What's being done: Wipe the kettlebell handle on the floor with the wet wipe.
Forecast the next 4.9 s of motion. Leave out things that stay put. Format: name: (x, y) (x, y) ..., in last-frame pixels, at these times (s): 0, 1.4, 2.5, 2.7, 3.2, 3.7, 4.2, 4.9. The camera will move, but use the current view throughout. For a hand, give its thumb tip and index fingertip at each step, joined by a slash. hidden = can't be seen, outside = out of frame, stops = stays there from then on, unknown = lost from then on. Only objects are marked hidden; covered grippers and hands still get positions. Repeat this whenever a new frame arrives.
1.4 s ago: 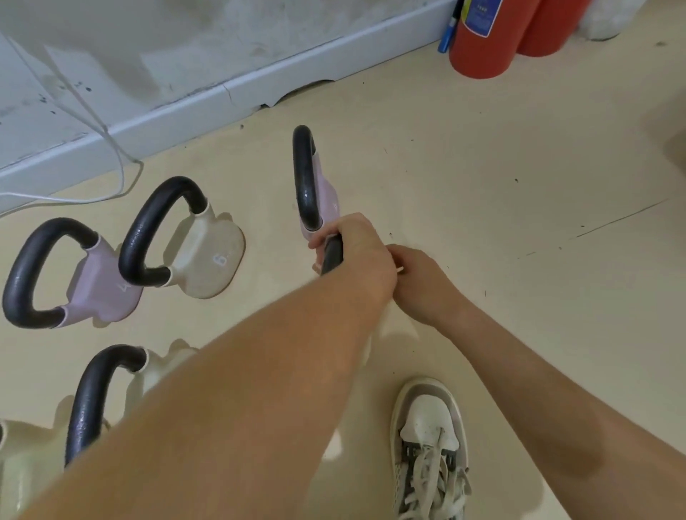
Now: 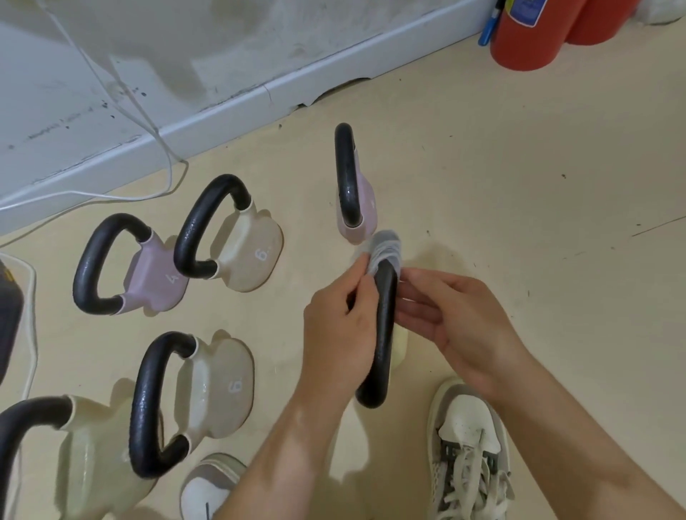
white wet wipe: (385, 253) (396, 267) (365, 359) (351, 361) (224, 440) hidden (21, 451) (163, 421)
left hand: (367, 268)/(377, 244) (371, 255)/(389, 272) (375, 370)/(393, 404) (366, 374)/(377, 412) (216, 449)/(218, 435) unknown
right hand: (408, 275)/(386, 278) (412, 270)/(406, 276) (384, 362)/(383, 373) (387, 375)/(374, 369) (261, 421)/(284, 457) unknown

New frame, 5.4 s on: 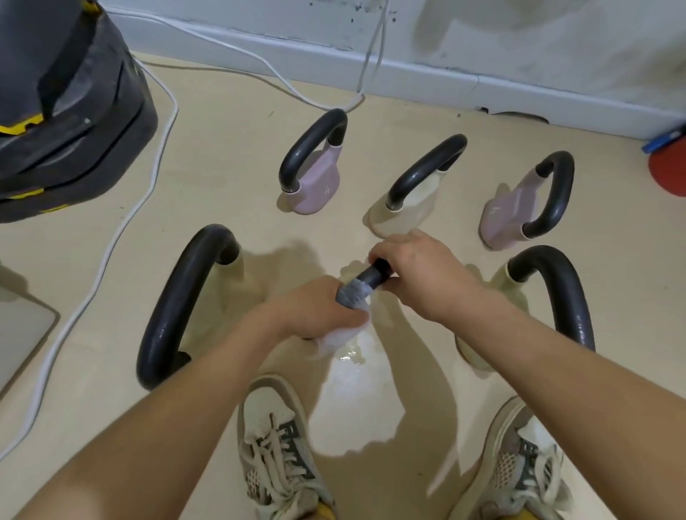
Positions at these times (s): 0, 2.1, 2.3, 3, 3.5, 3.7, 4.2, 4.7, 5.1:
white wet wipe: (349, 309) hidden (363, 265) (335, 264) (383, 241) hidden hidden hidden (352, 287)
beige number 6 kettlebell with black handle: (357, 297) (343, 329) (338, 312) (334, 309) (337, 324) (339, 328) (344, 336) (344, 330) (351, 294)
left hand: (367, 314)/(351, 319) (366, 256)/(364, 253) (370, 234)/(371, 267) (325, 247)/(335, 257) (379, 234)/(380, 238) (359, 302)/(364, 293) (369, 254)/(362, 250) (367, 252)/(368, 248) (361, 296)/(351, 258)
right hand: (378, 277)/(373, 261) (377, 289)/(364, 266) (379, 267)/(364, 271) (340, 259)/(339, 255) (368, 278)/(360, 262) (383, 237)/(369, 256) (365, 265)/(360, 261) (382, 275)/(364, 232) (358, 289)/(328, 248)

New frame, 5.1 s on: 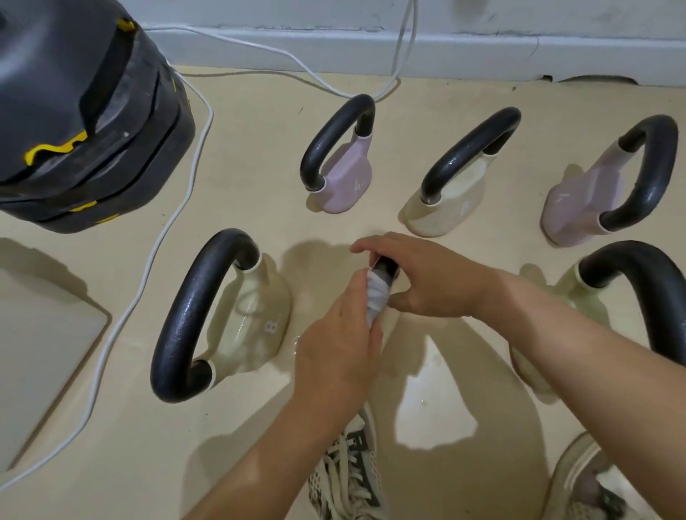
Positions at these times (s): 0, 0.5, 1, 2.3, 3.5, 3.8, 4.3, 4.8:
white wet wipe: (375, 295) (338, 329) (334, 278) (340, 286) (360, 311) (378, 333) (351, 325) (304, 344)
beige number 6 kettlebell with black handle: (379, 300) (379, 326) (370, 330) (356, 329) (384, 343) (381, 336) (351, 330) (347, 323)
left hand: (385, 305)/(374, 262) (339, 327)/(341, 309) (354, 276)/(356, 284) (348, 270)/(356, 270) (389, 333)/(375, 328) (380, 281)/(372, 299) (376, 293)/(366, 308) (318, 327)/(313, 343)
right hand: (385, 296)/(351, 250) (407, 312)/(414, 309) (372, 375)/(396, 377) (347, 299)/(328, 296) (432, 345)/(421, 325) (405, 314)/(392, 288) (380, 279)/(349, 239) (362, 310)/(375, 300)

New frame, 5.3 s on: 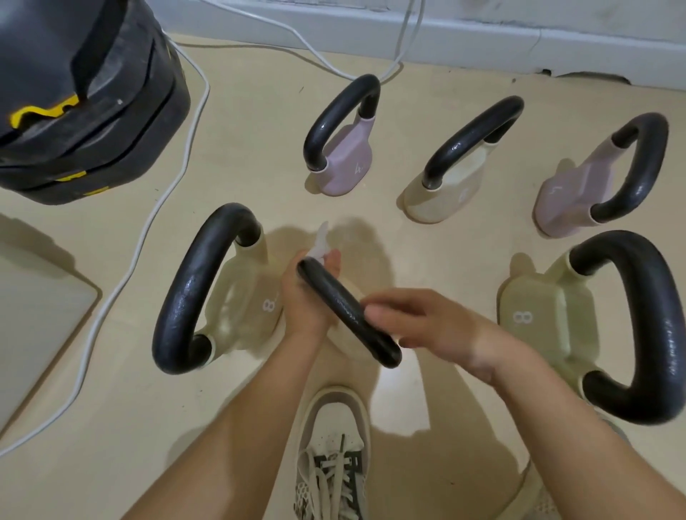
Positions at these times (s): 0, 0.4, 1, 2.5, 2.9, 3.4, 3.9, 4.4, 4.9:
white wet wipe: (319, 244) (314, 232) (315, 260) hidden (296, 319) (297, 323) (316, 292) (312, 258) (337, 292)
beige number 6 kettlebell with black handle: (352, 316) (348, 312) (349, 316) (359, 324) (342, 339) (324, 306) (352, 325) stops
left hand: (319, 256)/(329, 260) (332, 278)/(336, 235) (321, 287)/(317, 256) (342, 260)/(352, 220) (298, 291)/(307, 285) (297, 304)/(296, 274) (279, 274)/(294, 271) (327, 229)/(336, 232) (298, 301)/(312, 268)
right hand: (357, 313)/(354, 322) (305, 242)/(310, 228) (348, 306)/(338, 302) (352, 252)/(321, 269) (300, 286)/(306, 258) (287, 282)/(305, 282) (334, 254)/(339, 274) (314, 268)/(312, 264) (383, 260)/(389, 250)

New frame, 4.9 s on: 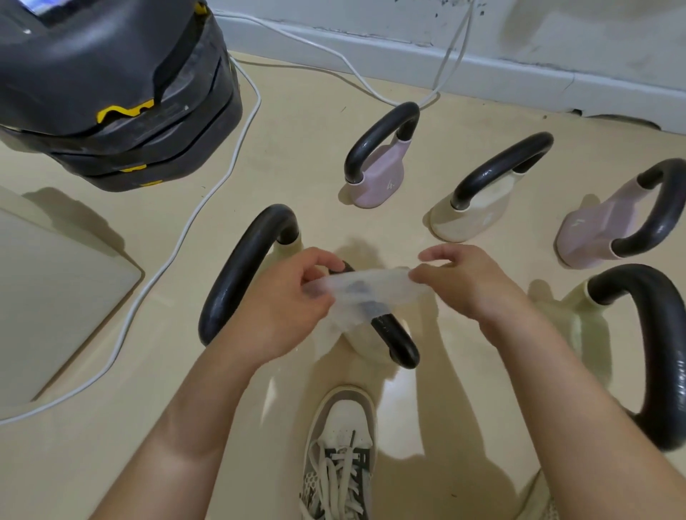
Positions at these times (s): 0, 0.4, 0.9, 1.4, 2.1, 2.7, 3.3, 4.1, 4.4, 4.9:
white wet wipe: (367, 293) (342, 333) (387, 328) (422, 326) (495, 369) outside outside outside outside outside
beige number 6 kettlebell with black handle: (377, 327) (361, 346) (368, 313) (395, 328) (468, 309) outside outside outside outside outside
left hand: (331, 296)/(348, 267) (334, 307)/(338, 281) (346, 321)/(338, 283) (391, 327)/(369, 324) (458, 280)/(465, 280) outside outside outside outside outside
right hand: (411, 268)/(416, 261) (328, 282)/(344, 260) (385, 337)/(375, 321) (430, 305)/(409, 303) (478, 327)/(508, 334) outside outside outside outside outside

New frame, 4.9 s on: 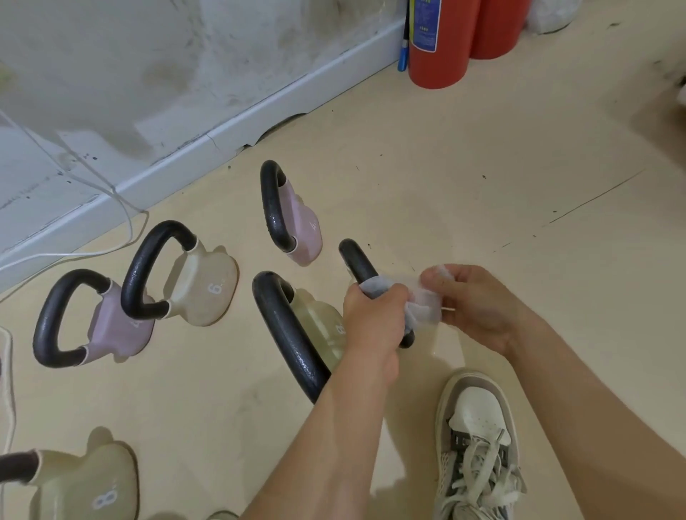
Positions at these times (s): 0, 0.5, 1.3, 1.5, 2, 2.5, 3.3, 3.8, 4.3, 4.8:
white wet wipe: (407, 302) (391, 287) (363, 278) (348, 265) (325, 255) (357, 277) (421, 332) (409, 327) (399, 310) (385, 291)
beige number 6 kettlebell with black handle: (372, 287) (372, 287) (364, 291) (365, 296) (384, 306) (361, 278) (374, 295) (376, 292) (381, 302) (376, 298)
left hand: (400, 299)/(399, 288) (372, 288)/(385, 284) (339, 271)/(340, 233) (340, 291)/(340, 244) (380, 301)/(374, 286) (381, 349)/(376, 295) (417, 342)/(426, 320) (378, 289)/(404, 282) (374, 273)/(378, 282) (358, 242)/(362, 257)
right hand: (423, 276)/(413, 285) (369, 271)/(369, 252) (357, 300)/(363, 307) (361, 270)/(358, 262) (332, 256)/(343, 254) (354, 290)/(363, 258) (397, 334)/(391, 335) (398, 272)/(397, 228) (386, 336)/(378, 283) (375, 284)/(375, 276)

